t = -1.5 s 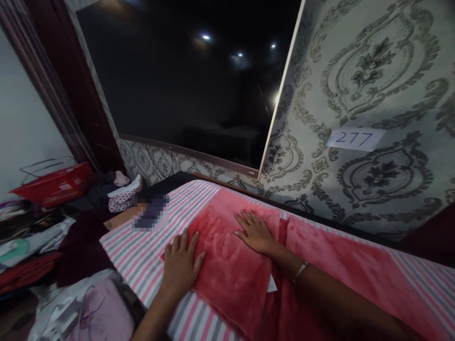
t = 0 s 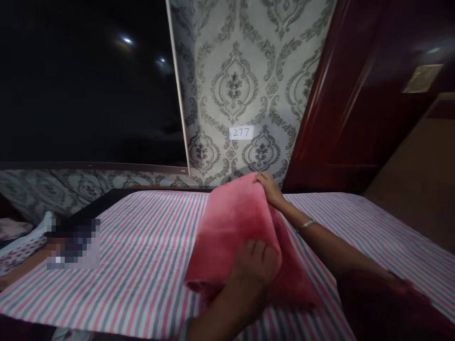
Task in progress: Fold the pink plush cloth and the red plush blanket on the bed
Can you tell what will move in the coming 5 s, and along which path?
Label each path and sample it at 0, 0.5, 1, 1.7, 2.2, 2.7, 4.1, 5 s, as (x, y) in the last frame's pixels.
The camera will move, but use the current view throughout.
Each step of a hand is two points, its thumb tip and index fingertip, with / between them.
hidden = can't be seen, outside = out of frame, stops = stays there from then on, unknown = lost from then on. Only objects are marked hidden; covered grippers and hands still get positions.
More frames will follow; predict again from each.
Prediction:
pinkish-red plush cloth: (233, 227) (239, 235) (244, 236) (250, 238) (240, 215) (238, 246) (230, 246) (232, 247)
left hand: (264, 266)/(274, 260) (265, 281)/(275, 270) (291, 280)/(296, 268) (218, 255)/(209, 243) (197, 192)/(196, 183) (193, 237)/(195, 235) (178, 256)/(177, 244) (168, 266)/(165, 268)
right hand: (256, 185)/(249, 184) (264, 203)/(262, 193) (274, 206)/(272, 195) (274, 212)/(274, 206) (287, 195)/(298, 178) (308, 260)/(310, 251) (298, 275)/(291, 263) (311, 290)/(311, 297)

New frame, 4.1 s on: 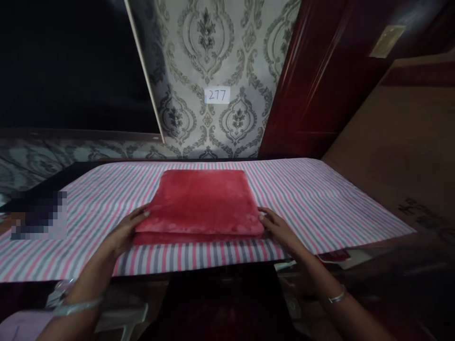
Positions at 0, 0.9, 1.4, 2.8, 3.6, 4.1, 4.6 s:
pinkish-red plush cloth: (203, 203) (204, 203) (204, 201) (202, 210) (207, 209) (209, 210) (203, 210)
left hand: (154, 215)/(153, 207) (144, 223)/(142, 227) (149, 235)/(144, 228) (146, 234)/(141, 238) (169, 168)/(167, 171) unknown
right hand: (257, 217)/(254, 211) (264, 225)/(265, 230) (260, 235)/(260, 234) (261, 233)/(260, 240) (239, 169)/(235, 175) (242, 173)/(239, 179) (246, 196)/(246, 203)

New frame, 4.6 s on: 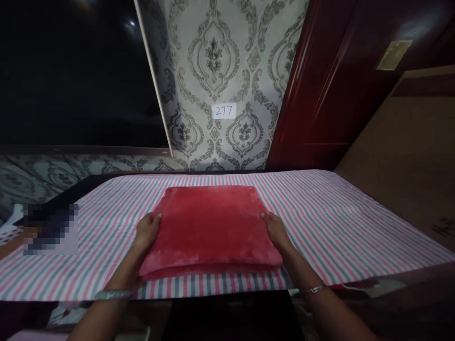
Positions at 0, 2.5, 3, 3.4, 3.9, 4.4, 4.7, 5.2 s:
right hand: (256, 213)/(256, 220) (269, 217)/(264, 220) (248, 186)/(250, 191) (253, 187)/(251, 193) (266, 236)/(261, 237) (272, 220)/(267, 215) (258, 205)/(256, 200) (262, 199)/(258, 201)

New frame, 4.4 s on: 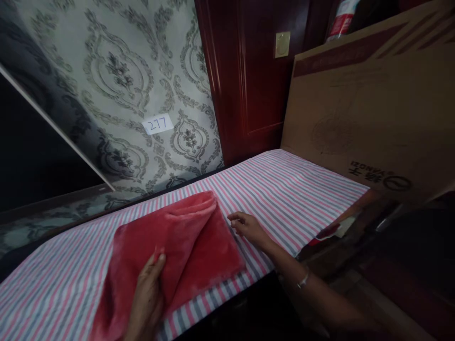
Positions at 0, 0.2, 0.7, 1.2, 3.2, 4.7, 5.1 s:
left hand: (166, 254)/(166, 247) (170, 255)/(170, 249) (173, 280)/(177, 258) (102, 319)/(107, 321) (102, 263)/(101, 247) (164, 224)/(156, 218) (153, 236)/(145, 227)
right hand: (231, 222)/(227, 219) (219, 210)/(218, 205) (219, 204)/(219, 206) (229, 230)/(227, 227) (217, 218)/(215, 200) (183, 216)/(187, 208) (198, 218)/(199, 206)

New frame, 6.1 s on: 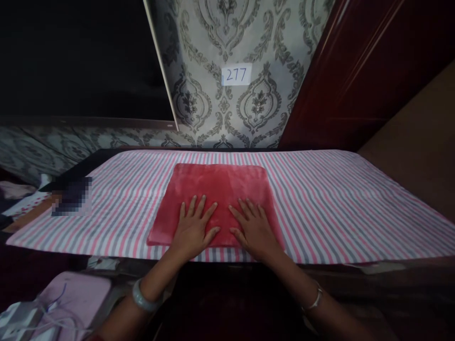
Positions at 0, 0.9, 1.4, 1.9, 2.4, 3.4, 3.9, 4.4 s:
left hand: (216, 227)/(215, 205) (176, 240)/(184, 218) (156, 235)/(173, 219) (124, 134)/(127, 117) (187, 161)/(187, 163) (216, 173)/(211, 165) (216, 176)/(210, 168) (209, 174)/(207, 165)
right hand: (230, 228)/(228, 207) (267, 246)/(258, 225) (283, 240)/(265, 220) (329, 136)/(323, 123) (259, 167)/(256, 170) (231, 171)/(234, 165) stops

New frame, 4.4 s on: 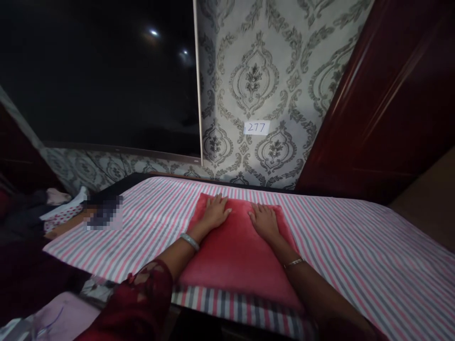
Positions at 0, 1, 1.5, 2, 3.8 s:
left hand: (227, 209)/(226, 199) (202, 221)/(207, 212) (206, 210)/(209, 212) (203, 207)/(203, 205) unknown
right hand: (251, 213)/(253, 205) (237, 216)/(237, 206) stops

